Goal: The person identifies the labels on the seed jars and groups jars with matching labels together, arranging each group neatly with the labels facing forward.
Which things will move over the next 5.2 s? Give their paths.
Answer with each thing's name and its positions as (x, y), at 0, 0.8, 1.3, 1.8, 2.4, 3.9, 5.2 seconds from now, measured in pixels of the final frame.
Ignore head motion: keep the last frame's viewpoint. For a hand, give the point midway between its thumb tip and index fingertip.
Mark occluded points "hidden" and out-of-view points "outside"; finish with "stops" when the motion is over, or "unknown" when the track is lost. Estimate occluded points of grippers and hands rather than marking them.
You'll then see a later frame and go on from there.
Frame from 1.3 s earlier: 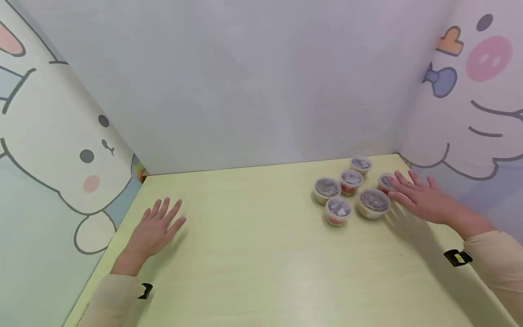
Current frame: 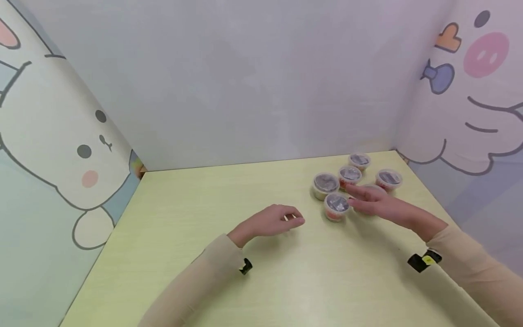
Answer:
small seed jar with red label: (337, 207) (332, 207) (329, 210) (323, 204) (296, 193) (283, 188) (276, 187)
left hand: (304, 225) (325, 223) (324, 219) (317, 209) (288, 194) (276, 182) (270, 181)
right hand: (350, 195) (344, 204) (340, 206) (336, 202) (308, 187) (293, 179) (284, 179)

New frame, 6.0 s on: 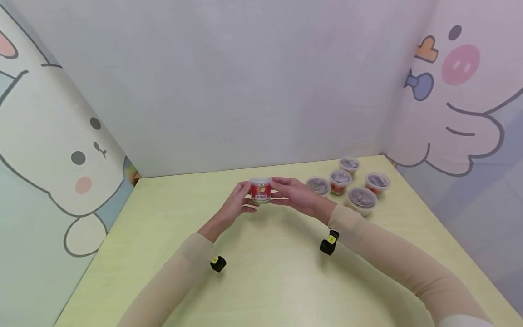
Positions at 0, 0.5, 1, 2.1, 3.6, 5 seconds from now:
small seed jar with red label: (261, 191) (258, 189) (242, 185) (214, 175) stops
left hand: (252, 185) (247, 183) (231, 178) (204, 173) (203, 172) (298, 189)
right hand: (270, 182) (265, 180) (246, 178) (220, 172) (223, 174) (340, 180)

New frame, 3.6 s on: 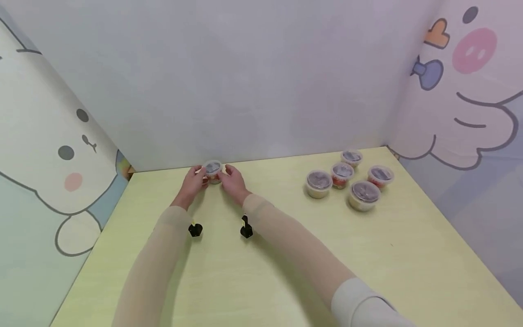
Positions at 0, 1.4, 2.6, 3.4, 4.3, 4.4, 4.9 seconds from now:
wide seed jar with yellow label: (364, 195) (364, 195) (364, 196) (363, 197) (360, 199) (357, 199) (339, 196)
left hand: (200, 167) (300, 185) (355, 200) (358, 201) (355, 203) (353, 203) (334, 203)
right hand: (221, 168) (343, 175) (381, 195) (380, 196) (378, 196) (376, 196) (356, 194)

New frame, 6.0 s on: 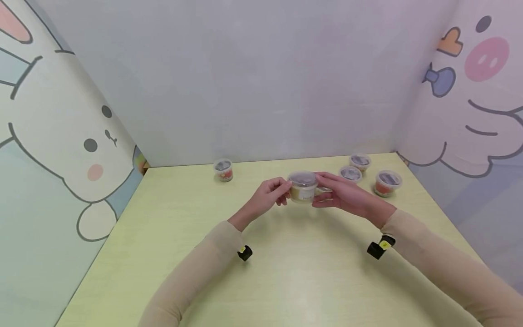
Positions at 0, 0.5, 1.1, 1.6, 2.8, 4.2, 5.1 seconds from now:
wide seed jar with yellow label: (302, 186) (288, 187) (285, 189) (283, 189) (279, 191) (268, 195) (234, 195)
left hand: (291, 191) (276, 191) (273, 191) (273, 186) (271, 189) (260, 188) (225, 184)
right hand: (315, 178) (300, 179) (297, 181) (294, 181) (288, 184) (277, 189) (241, 188)

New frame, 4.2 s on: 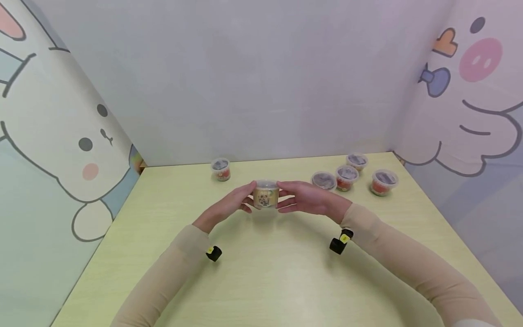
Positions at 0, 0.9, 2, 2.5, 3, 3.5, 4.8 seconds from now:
wide seed jar with yellow label: (266, 194) (232, 194) (208, 201) stops
left hand: (258, 187) (223, 184) (197, 189) (199, 192) (199, 191) (226, 174) (320, 186)
right hand: (275, 189) (239, 187) (213, 195) (211, 196) (214, 193) (257, 178) (329, 173)

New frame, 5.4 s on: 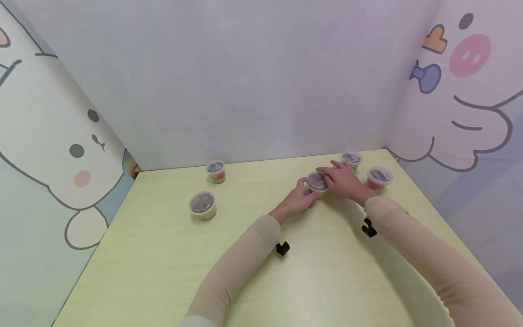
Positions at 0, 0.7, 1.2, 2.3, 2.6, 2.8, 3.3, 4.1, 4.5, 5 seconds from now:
wide seed jar with yellow label: (318, 183) (313, 178) (300, 175) (275, 177) stops
left hand: (315, 185) (310, 178) (295, 172) (267, 172) (267, 173) (266, 174) (265, 175) (267, 176) (262, 172) (268, 175)
right hand: (323, 173) (319, 165) (304, 159) (282, 168) stops

